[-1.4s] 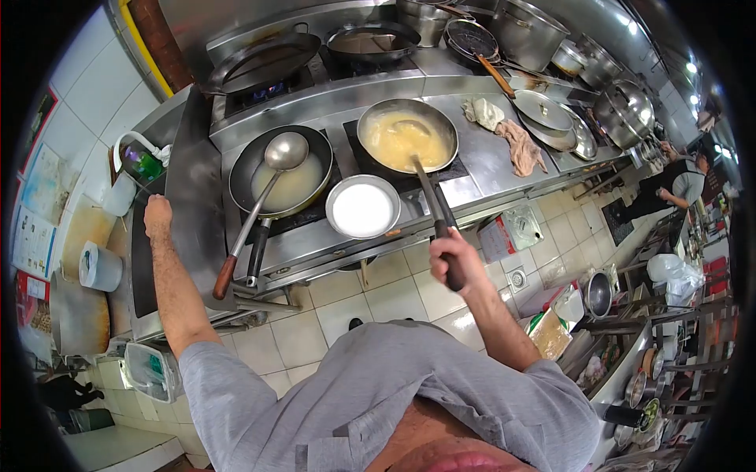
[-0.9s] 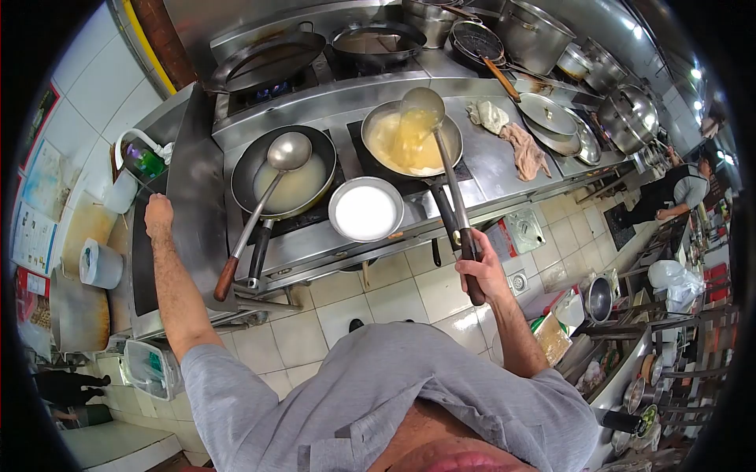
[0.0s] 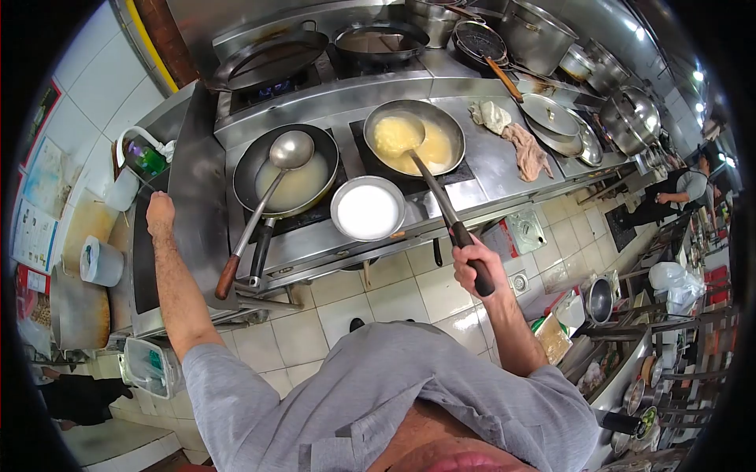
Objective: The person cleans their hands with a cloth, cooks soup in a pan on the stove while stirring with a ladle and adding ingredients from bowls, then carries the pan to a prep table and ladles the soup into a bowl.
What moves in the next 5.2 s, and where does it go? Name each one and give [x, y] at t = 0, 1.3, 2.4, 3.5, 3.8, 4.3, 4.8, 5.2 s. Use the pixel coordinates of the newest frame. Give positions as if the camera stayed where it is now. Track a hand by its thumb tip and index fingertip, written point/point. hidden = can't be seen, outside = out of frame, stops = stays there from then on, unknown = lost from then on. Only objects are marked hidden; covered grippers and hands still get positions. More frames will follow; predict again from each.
steel ladle with dark handle: [437, 191] [449, 189] [433, 197] [471, 195] [475, 215] [470, 187] [443, 189] [446, 185]
left hand: [162, 191]/[161, 195] [163, 192]/[163, 196] [166, 195]/[164, 196] [410, 177]/[423, 153] [420, 180]/[428, 161] [428, 171]/[459, 164] [276, 428]/[426, 434] [304, 243]/[296, 234]
right hand: [468, 248]/[456, 232] [448, 258]/[459, 225] [444, 260]/[454, 232] [482, 306]/[492, 263] [488, 323]/[495, 281] [480, 276]/[487, 241] [457, 262]/[460, 232] [455, 258]/[464, 228]

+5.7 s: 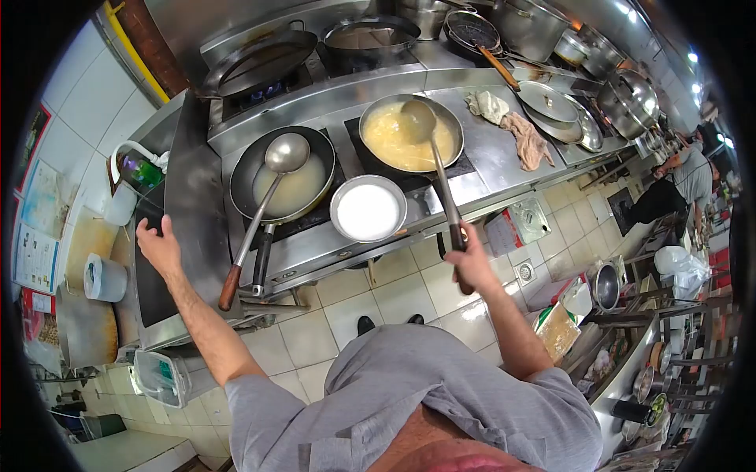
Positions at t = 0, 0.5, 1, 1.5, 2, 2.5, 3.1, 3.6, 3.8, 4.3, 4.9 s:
steel ladle with dark handle: [443, 183] [445, 186] [445, 181] [457, 169] [434, 185] [475, 155] [474, 174] [464, 169] [460, 177] stops
steel bowl of white slurry: [367, 209] [367, 209] [367, 209] [367, 209] [367, 209] [367, 209] [371, 209] [369, 208] [371, 205] [362, 149] [356, 114]
left hand: [163, 216]/[153, 222] [179, 204]/[169, 216] [177, 206]/[155, 207] [173, 206]/[154, 211] [174, 219]/[157, 221] [282, 251]/[267, 241] [360, 232]/[339, 236] [361, 231]/[348, 220] [362, 232]/[348, 216] [355, 174]/[336, 154] [351, 136]/[335, 120]
right hand: [450, 255]/[458, 224] [446, 263]/[457, 231] [465, 275]/[466, 240] [475, 245]/[481, 210] [467, 262]/[456, 239] [502, 251]/[500, 211] [512, 224]/[504, 210] [503, 220]/[492, 200] [472, 253]/[476, 215] [477, 243]/[478, 213] [500, 230]/[486, 209]

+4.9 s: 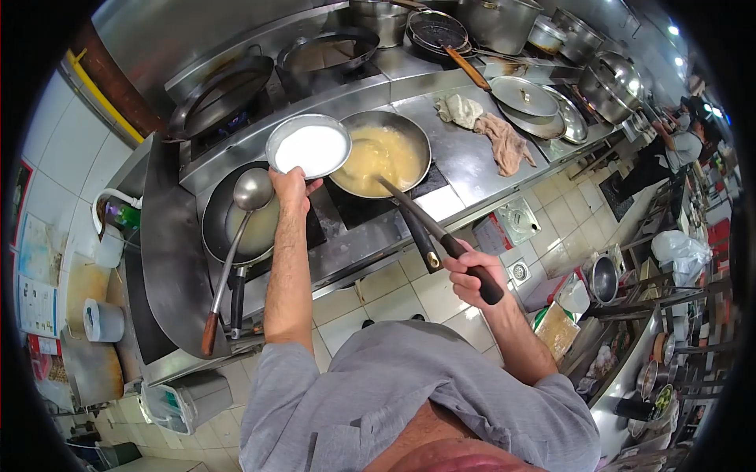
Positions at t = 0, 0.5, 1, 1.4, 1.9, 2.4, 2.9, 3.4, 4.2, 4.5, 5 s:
steel ladle with dark handle: [413, 209] [434, 174] [421, 207] [420, 198] [416, 209] [437, 207] [457, 214] [477, 226] [478, 189] [487, 201] [493, 162]
steel bowl of white slurry: [308, 147] [301, 162] [306, 151] [319, 141] [315, 140] [300, 209] [358, 417] outside outside stops
left hand: [303, 173]/[288, 157] [298, 188]/[280, 173] [301, 177]/[286, 163] [310, 163]/[293, 149] [309, 164]/[294, 152] [306, 245]/[282, 228] [389, 432]/[354, 439] outside outside outside [503, 409]/[505, 408]
right hand: [461, 265]/[447, 240] [465, 286]/[467, 232] [462, 284]/[458, 246] [429, 285]/[437, 245] [443, 276]/[443, 244] [474, 259]/[466, 229] [488, 236]/[475, 216] [486, 243]/[480, 235] [492, 210]/[481, 200] [516, 186]/[512, 197] [536, 207]/[513, 177]

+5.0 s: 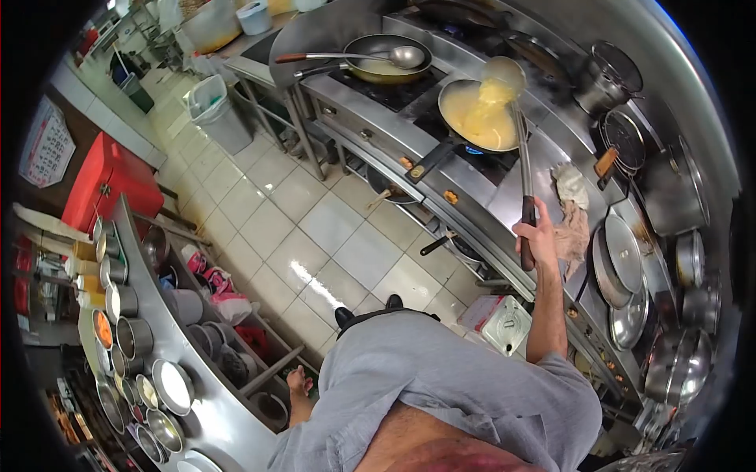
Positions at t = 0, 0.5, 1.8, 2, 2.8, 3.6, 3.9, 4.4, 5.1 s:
steel ladle with dark handle: [523, 153] [511, 167] [494, 173] [478, 167] [491, 145] [488, 170] [506, 152] [509, 142] [483, 137]
steel bowl of yellowish liquid: [164, 431] [164, 431] [164, 431] [164, 431] [168, 438] [159, 311] [223, 216] [284, 136] [354, 87]
left hand: [301, 362]/[303, 366] [289, 331]/[286, 330] [193, 396]/[201, 395] [190, 446]/[195, 441] [179, 438]/[180, 444] [177, 336]/[162, 333] [228, 246]/[212, 235] [273, 163]/[265, 148] [334, 107]/[329, 87]
right hand: [517, 227]/[530, 196] [505, 212]/[507, 199] [490, 211]/[491, 202] [510, 193]/[492, 188] [485, 195]/[498, 176] [512, 202]/[497, 193] [507, 217]/[513, 197] [504, 216]/[520, 188] [458, 201]/[479, 181]

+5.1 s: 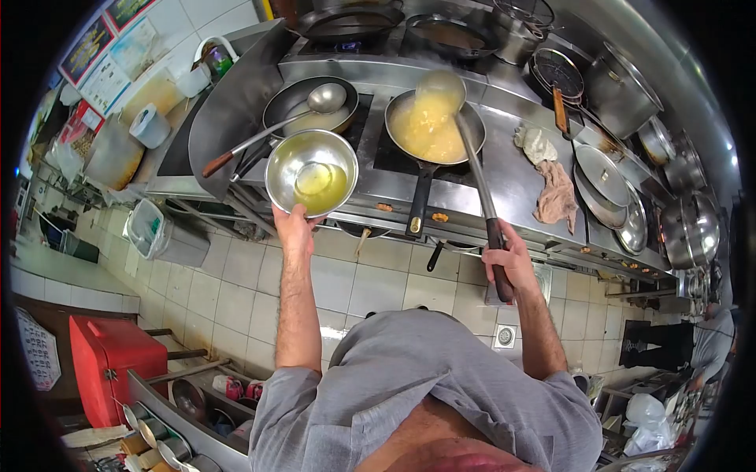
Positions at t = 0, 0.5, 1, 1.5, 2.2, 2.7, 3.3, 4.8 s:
steel ladle with dark handle: [478, 175] [494, 175] [487, 201] [488, 201] [486, 197] [490, 192] [469, 170] [474, 158]
steel bowl of yellowish liquid: [312, 173] [369, 110] [401, 92] [404, 88] [397, 85] [391, 84] [381, 80] [279, 452]
left hand: [305, 208]/[284, 186] [360, 137]/[341, 114] [387, 110]/[366, 90] [389, 109]/[366, 84] [388, 102]/[368, 82] [395, 106]/[372, 94] [382, 104]/[361, 89] [312, 466]/[293, 470]
right hand: [488, 254]/[490, 219] [508, 262]/[511, 223] [523, 284]/[509, 256] [525, 280]/[509, 253] [525, 275]/[509, 250] [529, 271]/[514, 245] [498, 240]/[489, 217] [498, 212]/[490, 188]

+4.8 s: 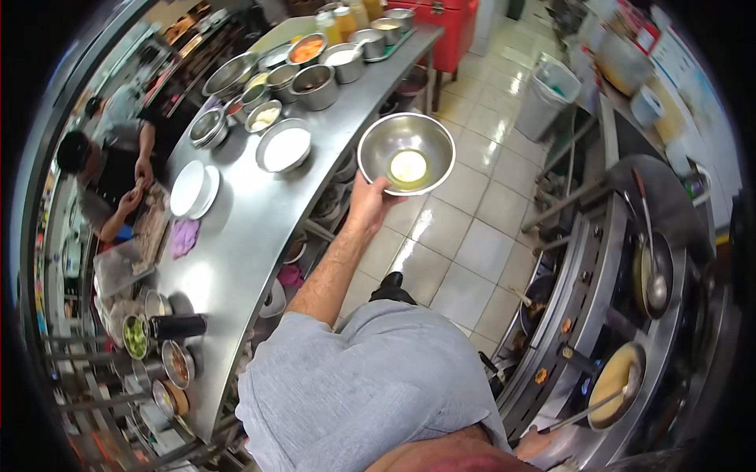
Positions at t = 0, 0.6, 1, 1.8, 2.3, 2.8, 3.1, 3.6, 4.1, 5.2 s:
steel bowl of yellowish liquid: [406, 155] [216, 149] [222, 146] [236, 140] stops
left hand: [390, 183]/[383, 160] [221, 161]/[212, 162] [228, 155]/[217, 164] [231, 140]/[213, 162] [520, 100]/[506, 107] [644, 146]/[645, 140] [653, 131]/[653, 129] [682, 166]/[682, 168] [685, 203]/[682, 203] [692, 216]/[687, 218]
right hand: [541, 429]/[564, 425] [579, 321]/[605, 323] [524, 247]/[547, 234] [529, 218]/[545, 203] [576, 247]/[591, 238] [610, 307]/[623, 313] [615, 215]/[625, 216] [542, 239]/[540, 251] [501, 163]/[492, 170] [500, 145]/[492, 153]

